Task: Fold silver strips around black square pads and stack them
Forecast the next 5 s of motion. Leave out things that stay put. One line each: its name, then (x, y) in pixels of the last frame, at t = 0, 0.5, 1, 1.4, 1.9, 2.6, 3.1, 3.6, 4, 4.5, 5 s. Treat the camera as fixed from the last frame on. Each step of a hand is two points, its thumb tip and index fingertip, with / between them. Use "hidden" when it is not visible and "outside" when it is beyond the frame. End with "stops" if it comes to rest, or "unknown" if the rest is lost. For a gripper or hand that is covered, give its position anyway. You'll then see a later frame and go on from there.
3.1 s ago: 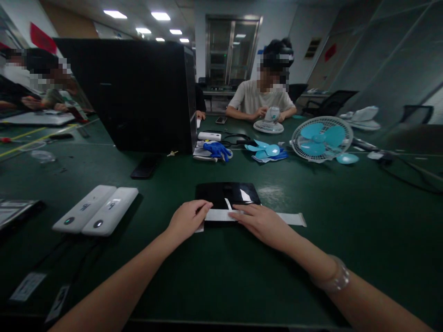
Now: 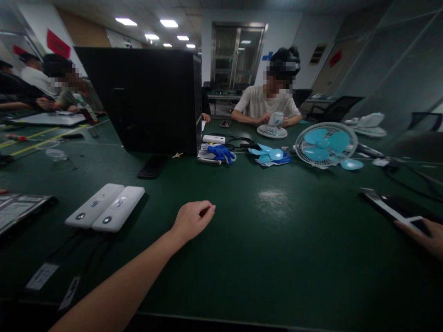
silver ribbon strip: hidden hidden (314, 211) (263, 240) (262, 235) (264, 237) (260, 237) (259, 237) (251, 223) (251, 215) (252, 216)
glossy black square pad: hidden (425, 224) (425, 224) (425, 224) (373, 208) (346, 199) (252, 193) (232, 203) (233, 200) stops
left hand: (214, 208)/(213, 216) (215, 209)/(214, 217) (215, 204)/(219, 198) (228, 233)/(227, 238) (224, 230)/(224, 234) (225, 231)/(225, 235) (225, 232)/(221, 237) (226, 230)/(222, 235) (224, 222)/(222, 228) (218, 210)/(218, 209) (214, 214)/(211, 213)

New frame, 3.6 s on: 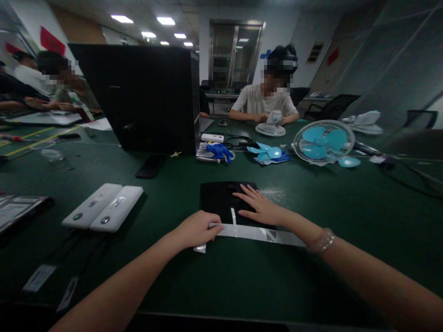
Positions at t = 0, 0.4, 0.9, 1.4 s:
silver ribbon strip: (258, 234) (250, 221) (250, 214) (251, 214)
left hand: (225, 228)/(221, 234) (223, 221)/(221, 226) (217, 208)/(217, 207) (213, 213)/(210, 212)
right hand: (240, 214)/(234, 193) (242, 235)/(232, 214) (245, 219)/(233, 210) (244, 218)/(233, 211)

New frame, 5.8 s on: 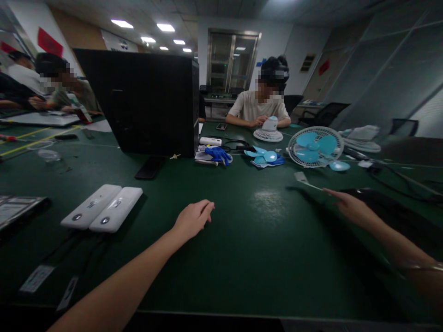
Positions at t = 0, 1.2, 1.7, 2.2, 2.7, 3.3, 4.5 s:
silver ribbon strip: (325, 191) (257, 230) (256, 233) (247, 234) (242, 219) (247, 217) (250, 217)
glossy black square pad: (396, 214) (370, 204) (272, 189) (227, 204) stops
left hand: (213, 205)/(214, 210) (224, 229)/(225, 231) (226, 233)/(225, 236) (222, 231)/(215, 237) (221, 218)/(222, 220) (217, 215)/(216, 213) (209, 200)/(209, 206)
right hand: (337, 199)/(324, 191) (359, 199)/(375, 200) (270, 198)/(268, 186) (232, 220)/(223, 199) (241, 228)/(227, 217) (242, 222)/(229, 216) (235, 229)/(222, 203)

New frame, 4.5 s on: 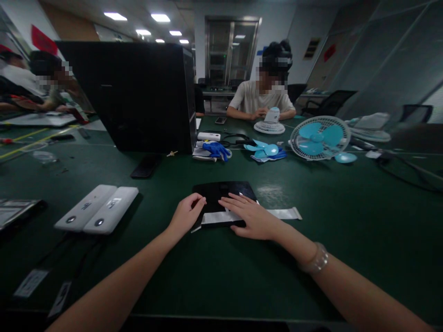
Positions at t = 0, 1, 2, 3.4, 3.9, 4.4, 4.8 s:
silver ribbon strip: (248, 216) (248, 216) (252, 218) (384, 208) (380, 205) (376, 202) (326, 188)
glossy black square pad: (224, 201) (225, 201) (229, 203) (387, 200) (398, 207) stops
right hand: (232, 228)/(219, 201) (228, 228)/(223, 196) (234, 231)/(226, 199) (366, 196)/(394, 202) unknown

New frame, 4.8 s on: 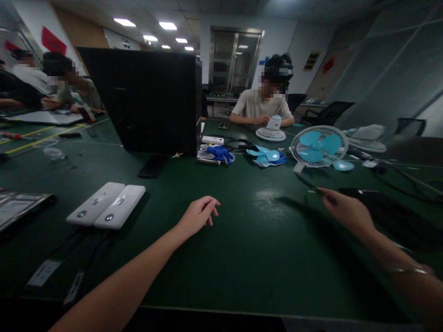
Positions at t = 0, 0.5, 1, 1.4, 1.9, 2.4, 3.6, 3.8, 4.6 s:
silver ribbon strip: (325, 194) (252, 240) (262, 243) (263, 242) (261, 242) (258, 242) (252, 219) stops
glossy black square pad: (393, 216) (393, 216) (375, 207) (368, 204) (275, 189) (233, 205) stops
left hand: (216, 202)/(220, 206) (228, 232)/(229, 232) (227, 233)/(226, 234) (227, 233)/(227, 234) (228, 237)/(227, 237) (229, 238)/(227, 237) (219, 211)/(219, 213) (219, 214)/(218, 215) (220, 214)/(214, 212)
right hand: (325, 199)/(321, 190) (254, 246)/(237, 228) unknown

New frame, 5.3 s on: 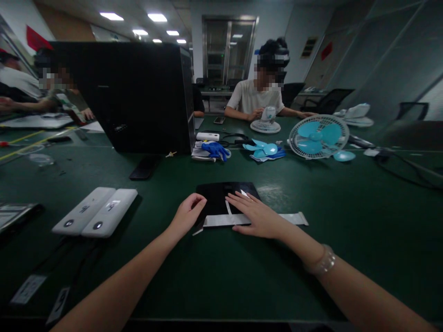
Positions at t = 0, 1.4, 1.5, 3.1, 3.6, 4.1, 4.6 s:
silver ribbon strip: (251, 219) (355, 199) (355, 196) (255, 227) (258, 232) (259, 235) (258, 239)
glossy black square pad: (228, 203) (360, 190) (361, 189) (348, 184) (314, 182) (249, 196) (231, 207)
left hand: (205, 200)/(206, 202) (204, 203)/(206, 202) (205, 202)/(207, 202) (219, 228)/(219, 228) (219, 230)/(219, 231) (220, 234)/(220, 234) (220, 231)/(217, 231)
right hand: (235, 231)/(225, 199) (352, 203)/(356, 201) (350, 197)/(352, 194) (344, 184)/(353, 180) (308, 184)/(315, 179) (250, 199)/(245, 189) (236, 212)/(228, 197)

